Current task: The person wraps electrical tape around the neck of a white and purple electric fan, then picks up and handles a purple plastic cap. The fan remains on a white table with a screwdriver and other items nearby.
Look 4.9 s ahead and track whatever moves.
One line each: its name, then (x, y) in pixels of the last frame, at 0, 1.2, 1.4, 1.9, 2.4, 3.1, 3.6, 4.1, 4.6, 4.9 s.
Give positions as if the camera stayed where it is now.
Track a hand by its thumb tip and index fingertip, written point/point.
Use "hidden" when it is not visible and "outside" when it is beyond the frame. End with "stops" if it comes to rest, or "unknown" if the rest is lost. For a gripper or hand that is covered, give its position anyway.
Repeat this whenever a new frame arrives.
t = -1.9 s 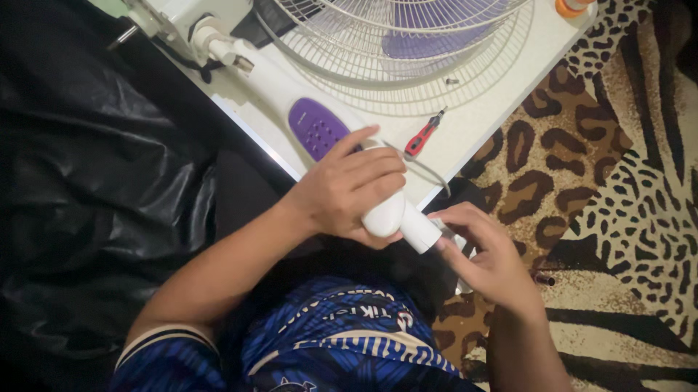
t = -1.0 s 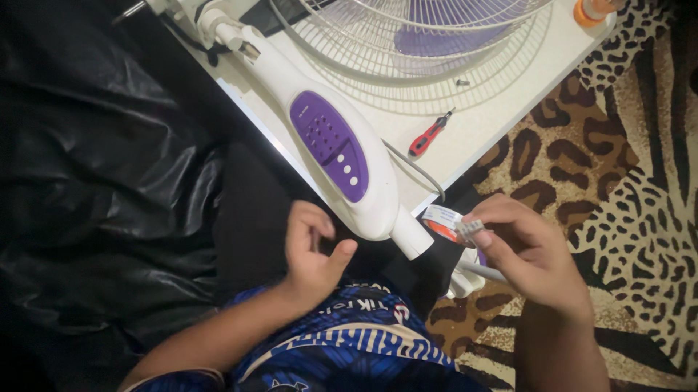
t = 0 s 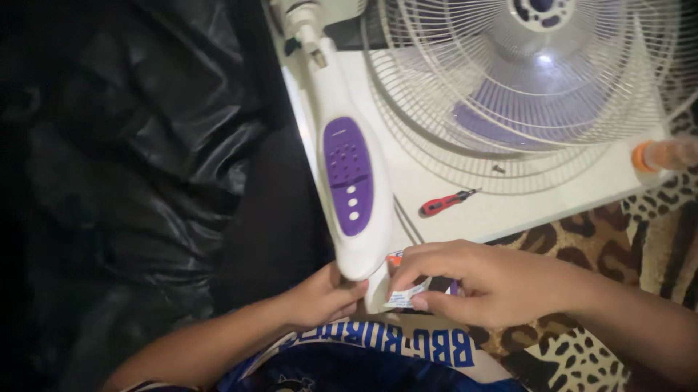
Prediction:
roll of printed tape with orange core: (400, 274) (386, 310) (403, 290) (448, 296) (434, 298) (400, 325) (393, 340) (380, 325) (392, 319) (388, 307)
left hand: (368, 281)/(388, 265) (377, 332)/(370, 307) (385, 332)/(373, 319) (430, 356)/(436, 350) (408, 338)/(418, 328) (424, 326)/(422, 296) (404, 332)/(415, 319) (412, 356)/(416, 343) (355, 322)/(350, 308) (337, 294)/(332, 290)
right hand: (418, 305)/(392, 296) (407, 341)/(378, 317) (425, 344)/(394, 322) (462, 309)/(456, 282) (464, 322)/(453, 290) (444, 325)/(433, 303) (440, 333)/(418, 311) (461, 332)/(500, 312) (419, 328)/(417, 317) (382, 319)/(388, 305)

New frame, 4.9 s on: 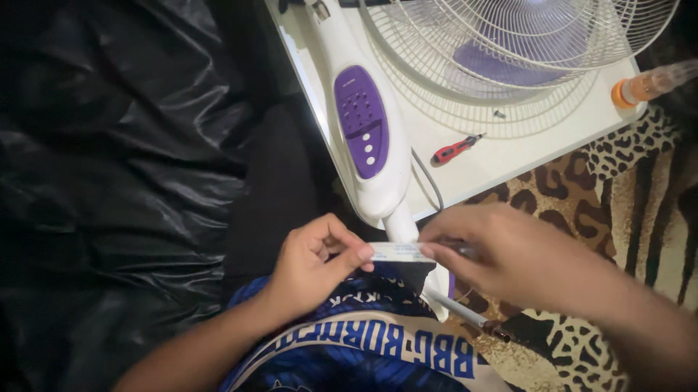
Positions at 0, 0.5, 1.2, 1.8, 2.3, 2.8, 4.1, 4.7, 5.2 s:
white and purple fan body with control panel: (360, 113) (360, 113) (360, 113) (360, 113) (360, 113) (360, 113) (374, 105) stops
roll of printed tape with orange core: (420, 252) (528, 281) (540, 272) (535, 275) (531, 272) (527, 255) (531, 212) (516, 223) (538, 221)
left hand: (366, 250)/(358, 249) (388, 240)/(387, 242) (400, 235)/(400, 233) (386, 244)/(376, 242) (380, 225)/(378, 226) (393, 229)/(391, 225) (392, 222)/(412, 210) (390, 222)/(421, 201) (385, 224)/(422, 204)
right hand: (420, 261)/(420, 251) (399, 232)/(395, 249) (424, 241)/(437, 255) (427, 235)/(442, 252) (402, 229)/(415, 239) (415, 221)/(429, 230) (419, 226)/(427, 224) (408, 220)/(416, 228) (417, 222)/(430, 230)

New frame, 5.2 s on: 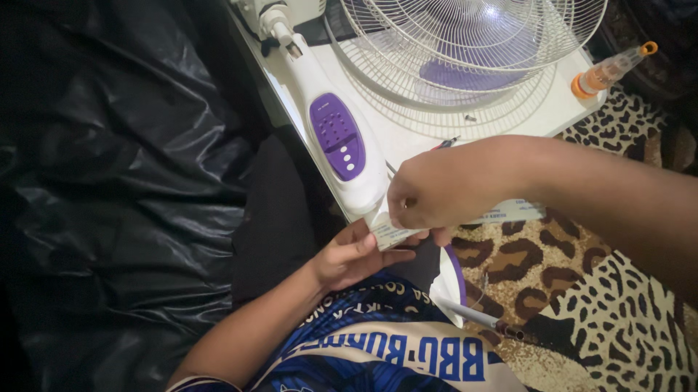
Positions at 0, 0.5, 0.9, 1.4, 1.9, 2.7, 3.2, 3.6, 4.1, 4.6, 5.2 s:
white and purple fan body with control panel: (337, 128) (328, 129) (304, 142) (282, 143) (282, 143) (281, 135) (285, 133) (287, 129) (289, 135) (297, 133) (307, 130)
roll of printed tape with orange core: (508, 211) (498, 211) (456, 234) (427, 231) (425, 228) (440, 225) (442, 245) (445, 241) (467, 246) (474, 252) (477, 251)
left hand: (374, 235)/(408, 214) (344, 244)/(403, 225) (321, 248)/(375, 251) (358, 276)/(298, 247) (289, 228)/(356, 236) (296, 220)/(350, 217) (310, 219)/(359, 224) (309, 231)/(357, 225) (320, 243)/(370, 241) (322, 245)/(369, 230) (326, 244)/(375, 230)
right hand: (396, 226)/(411, 233) (382, 225)/(390, 236) (356, 230)/(366, 247) (323, 235)/(344, 248) (314, 227)/(322, 247) (307, 237)/(346, 244) (316, 227)/(349, 241) (317, 221)/(351, 239) (346, 226)/(376, 244) (354, 232)/(379, 248) (365, 242)/(380, 249)

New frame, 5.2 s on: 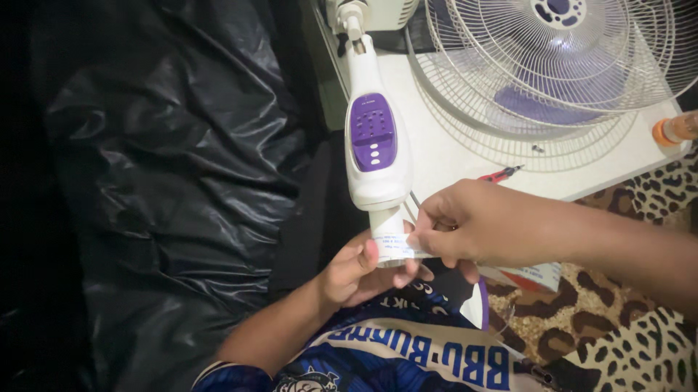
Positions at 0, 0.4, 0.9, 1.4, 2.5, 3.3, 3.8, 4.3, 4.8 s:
white and purple fan body with control panel: (372, 125) (379, 124) (379, 133) (377, 135) (382, 131) (404, 122) (409, 135) (406, 134) (401, 137)
roll of printed tape with orange core: (526, 277) (522, 279) (421, 258) (416, 257) (447, 269) (451, 282) (449, 276) (457, 278) (453, 248)
left hand: (368, 240)/(418, 236) (378, 246)/(424, 243) (407, 269)/(417, 243) (414, 274)/(396, 247) (405, 242)/(418, 248) (416, 227)/(423, 249) (415, 244)/(408, 253) (414, 244)/(408, 259) (435, 269)/(422, 234)
right hand: (407, 244)/(421, 255) (412, 250)/(424, 260) (409, 252)/(421, 261) (404, 251)/(411, 260) (424, 242)/(422, 247) (437, 227)/(429, 236) (418, 250)/(415, 262) (419, 249)/(425, 266) (432, 254)/(446, 255)

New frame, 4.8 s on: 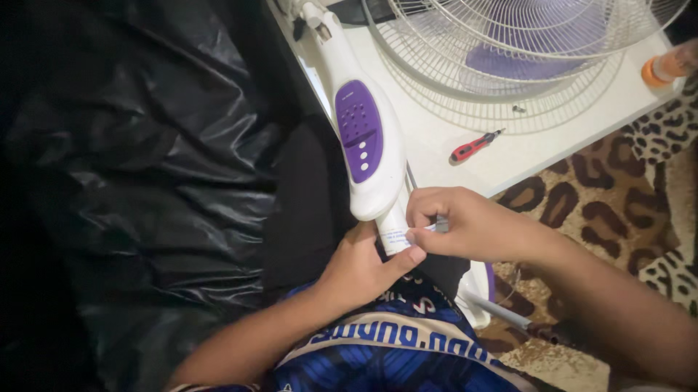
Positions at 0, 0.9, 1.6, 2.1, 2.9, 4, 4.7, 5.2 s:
white and purple fan body with control panel: (359, 122) (337, 121) (335, 124) (329, 123) (327, 127) (329, 122) stops
roll of printed tape with orange core: (434, 230) (435, 269) (433, 258) (398, 258) (396, 256) (382, 228) (413, 241) (397, 240)
left hand: (418, 253)/(403, 217) (401, 251)/(356, 221) (375, 247)/(341, 224) (342, 246)/(315, 219) (348, 243)/(314, 227) (385, 247)/(343, 210) (388, 238)/(344, 215) (381, 235)/(347, 221)
right hand: (412, 238)/(428, 238) (387, 222)/(408, 239) (369, 222)/(388, 246) (338, 221)/(348, 244) (343, 220)/(345, 248) (360, 236)/(386, 241) (353, 222)/(386, 233) (340, 223)/(375, 235)

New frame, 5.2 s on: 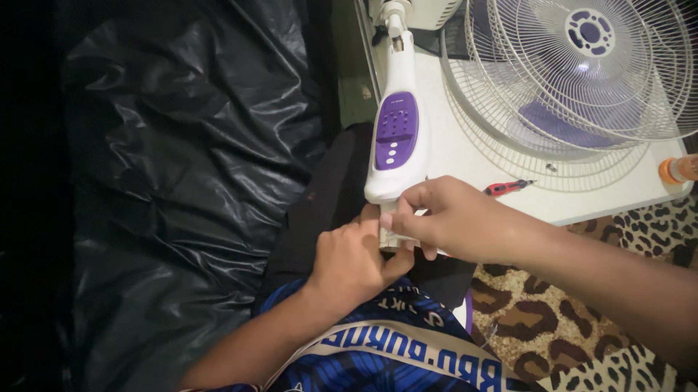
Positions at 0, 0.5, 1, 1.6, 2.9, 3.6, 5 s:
white and purple fan body with control panel: (398, 124) (401, 124) (402, 123) (395, 122) (411, 128) stops
roll of printed tape with orange core: (434, 249) (411, 243) (417, 247) (428, 245) (445, 254) (450, 242) (452, 237)
left hand: (411, 244)/(379, 223) (408, 243)/(380, 218) (409, 247)/(383, 216) (360, 219)/(413, 257) (394, 245)/(434, 245) (391, 220)/(442, 234) (371, 175)/(446, 194)
right hand: (384, 220)/(412, 240) (386, 225)/(405, 243) (394, 227)/(406, 247) (410, 225)/(423, 246) (435, 237)/(445, 260) (439, 250)/(441, 266) (441, 247)/(447, 251)

